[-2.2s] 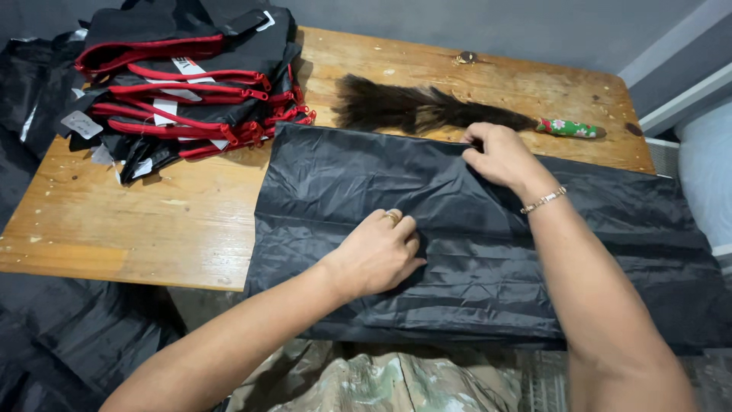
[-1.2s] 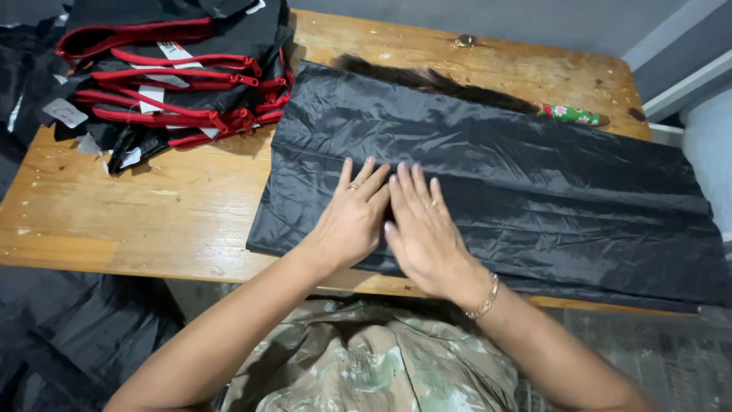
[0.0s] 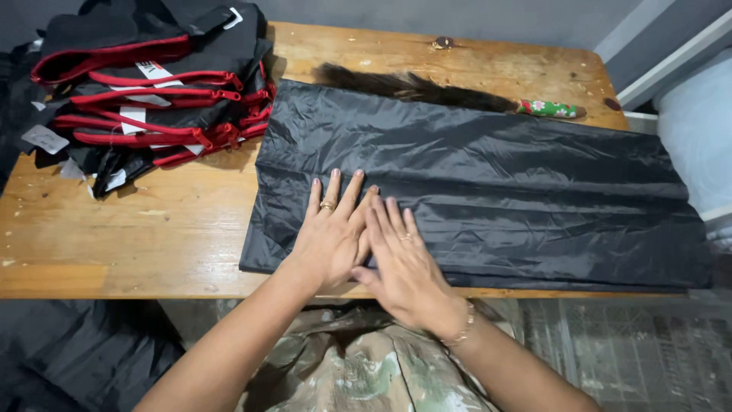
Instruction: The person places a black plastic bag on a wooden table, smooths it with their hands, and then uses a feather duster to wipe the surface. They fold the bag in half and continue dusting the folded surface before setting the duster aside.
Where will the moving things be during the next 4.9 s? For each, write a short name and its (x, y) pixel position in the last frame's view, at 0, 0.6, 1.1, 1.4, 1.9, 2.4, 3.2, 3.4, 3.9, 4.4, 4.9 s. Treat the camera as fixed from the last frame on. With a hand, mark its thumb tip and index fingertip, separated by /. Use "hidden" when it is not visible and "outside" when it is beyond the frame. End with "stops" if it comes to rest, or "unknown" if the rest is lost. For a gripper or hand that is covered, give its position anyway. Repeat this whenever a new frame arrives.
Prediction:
black plastic bag: (469, 192) (472, 189) (470, 191) (470, 191) (465, 191) (467, 195) (478, 232) (481, 230) (477, 212) (467, 206) (414, 214)
left hand: (372, 230)/(374, 190) (375, 230)/(375, 188) (376, 232)/(375, 189) (375, 232)/(375, 190) (374, 231)/(374, 189) (375, 232)/(372, 191) (365, 246)/(353, 218) (357, 255)/(344, 229) (348, 279)/(327, 255) (371, 186)/(361, 146) (344, 210)/(325, 171)
right hand: (350, 272)/(366, 211) (414, 233)/(441, 181) (490, 204)/(515, 176) (467, 140)/(469, 120) (440, 121)/(445, 108) (474, 122)/(474, 102) (471, 268)/(456, 255) (471, 270)/(455, 258) (457, 243)/(447, 229) (430, 240)/(440, 218) (429, 230)/(441, 190)

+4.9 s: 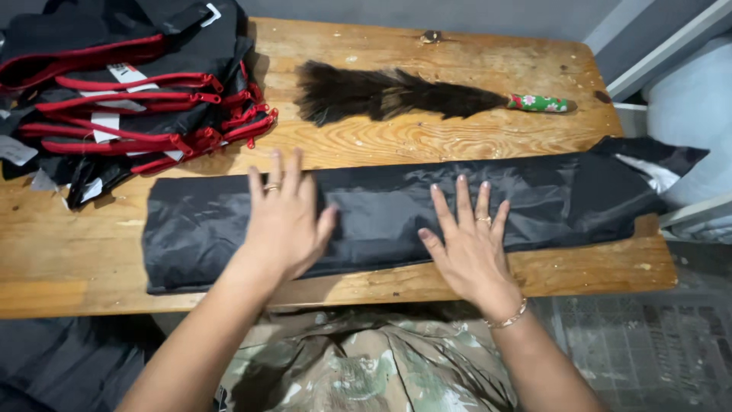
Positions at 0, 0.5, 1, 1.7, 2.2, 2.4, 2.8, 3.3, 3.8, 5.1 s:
black plastic bag: (406, 215) (410, 209) (426, 209) (449, 214) (449, 214) (448, 215) (425, 216) (411, 214) (350, 226) (291, 230)
feather duster with green floral handle: (435, 97) (435, 97) (432, 99) (387, 235) (546, 220) (482, 226) (452, 231) (428, 240) (500, 235) (425, 179)
left hand: (334, 213)/(314, 174) (372, 204)/(357, 159) (358, 200)/(344, 154) (347, 216)/(326, 159) (347, 211)/(336, 167) (359, 214)/(354, 164) (329, 228)/(319, 181) (396, 220)/(379, 175) (345, 230)/(322, 176) (391, 229)/(372, 178)
right hand: (422, 231)/(433, 190) (477, 141)/(496, 112) (423, 97)/(403, 79) (363, 219)/(355, 197) (538, 184)/(537, 179) (475, 189)/(466, 171) (445, 195)/(438, 185) (413, 213)/(406, 191) (494, 198)/(489, 183) (425, 138)/(430, 120)

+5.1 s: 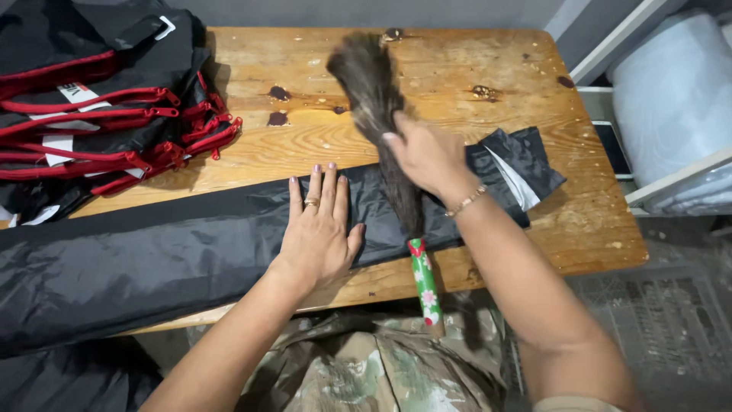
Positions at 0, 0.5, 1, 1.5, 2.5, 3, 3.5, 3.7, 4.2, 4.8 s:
black plastic bag: (263, 238) (253, 236) (250, 231) (245, 232) (245, 234) (243, 233) (240, 235) (242, 235) (240, 235) (307, 221)
feather duster with green floral handle: (395, 177) (387, 183) (387, 183) (384, 182) (500, 199) (391, 239) (488, 205) (388, 239) (483, 219) (481, 215)
left hand: (365, 230)/(343, 180) (349, 229)/(332, 178) (344, 229)/(331, 176) (356, 236)/(332, 176) (331, 203)/(294, 155) (329, 207)/(296, 162) (333, 203)/(299, 157) (330, 211)/(297, 164) (325, 204)/(286, 163) (319, 209)/(287, 167)
right hand: (391, 137)/(396, 118) (485, 139)/(487, 143) (511, 142)/(518, 113) (371, 143)/(402, 112) (489, 168)/(482, 151) (373, 223)/(356, 202) (476, 171)/(472, 149) (370, 224)/(354, 207) (472, 182)/(469, 164) (470, 184)/(460, 167)

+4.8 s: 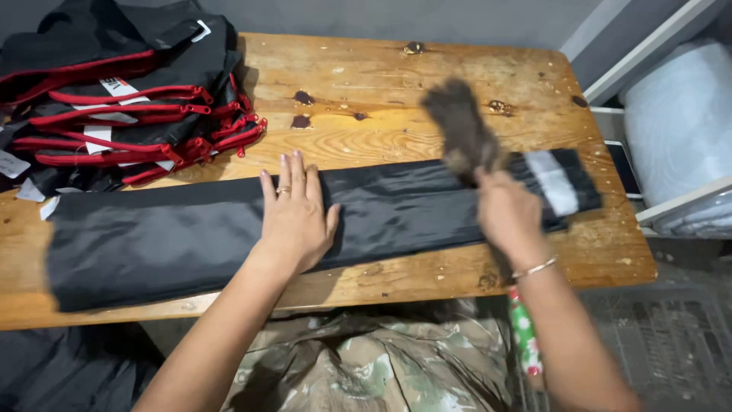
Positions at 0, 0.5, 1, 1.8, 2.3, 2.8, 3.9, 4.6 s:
black plastic bag: (326, 220) (391, 207) (415, 203) (425, 202) (450, 203) (448, 204) stops
feather duster with green floral handle: (495, 223) (369, 239) (494, 226) (492, 218) (416, 220) (393, 218) (340, 225) (361, 223)
left hand: (339, 208)/(310, 166) (327, 194)/(298, 142) (321, 200)/(289, 161) (325, 204)/(297, 163) (339, 200)/(328, 157) (320, 190)/(291, 164) (300, 183)/(280, 163) (311, 184)/(284, 159)
right hand: (486, 192)/(476, 175) (345, 218)/(335, 205) (479, 189)/(476, 176) (483, 180)/(483, 173) (397, 192)/(389, 173) (382, 183)/(382, 181) (313, 190)/(310, 178) (341, 190)/(343, 189)

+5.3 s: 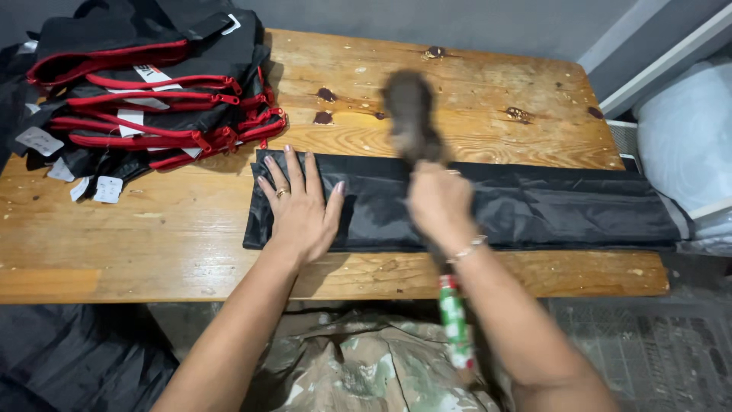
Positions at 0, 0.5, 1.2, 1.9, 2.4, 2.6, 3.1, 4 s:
black plastic bag: (467, 206) (464, 208) (441, 217) (398, 220) (390, 224) (387, 222) (420, 218) (459, 209)
feather duster with green floral handle: (432, 212) (463, 219) (488, 230) (485, 236) (443, 242) (465, 237) (446, 238) (408, 237)
left hand: (341, 187)/(310, 156) (338, 200)/(306, 163) (362, 209)/(340, 165) (372, 215)/(354, 171) (393, 214)/(374, 171) (388, 214)/(368, 174) (414, 207)/(390, 173) (339, 191)/(311, 150)
right hand: (416, 176)/(423, 184) (457, 186)/(458, 188) (475, 189)/(477, 195) (476, 203)/(475, 199) (427, 215)/(420, 201) (458, 204)/(452, 199) (430, 197)/(425, 199) (390, 198)/(386, 196)

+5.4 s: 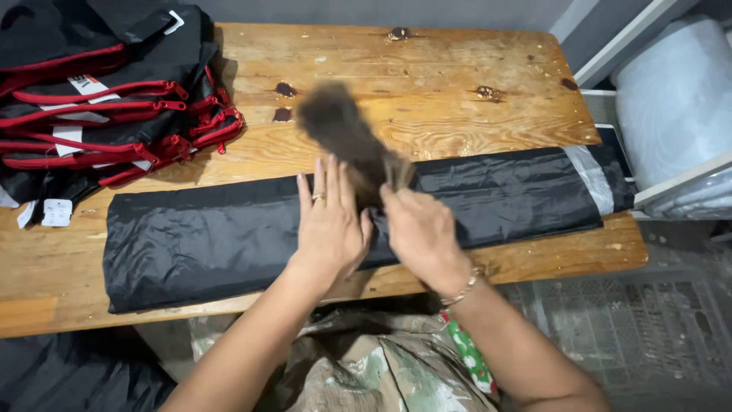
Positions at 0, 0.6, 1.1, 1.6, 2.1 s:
black plastic bag: (372, 215) (326, 222) (329, 219) (339, 220) (332, 220)
feather duster with green floral handle: (406, 240) (512, 215) (492, 186) (445, 99) (438, 85)
left hand: (368, 217)/(343, 167) (340, 217)/(314, 169) (341, 220)/(319, 176) (269, 235)/(247, 169) (275, 236)/(247, 188)
right hand: (390, 209)/(383, 193) (505, 173)/(507, 170) (476, 153)/(470, 143) (425, 102)/(422, 101) (415, 189)/(413, 141)

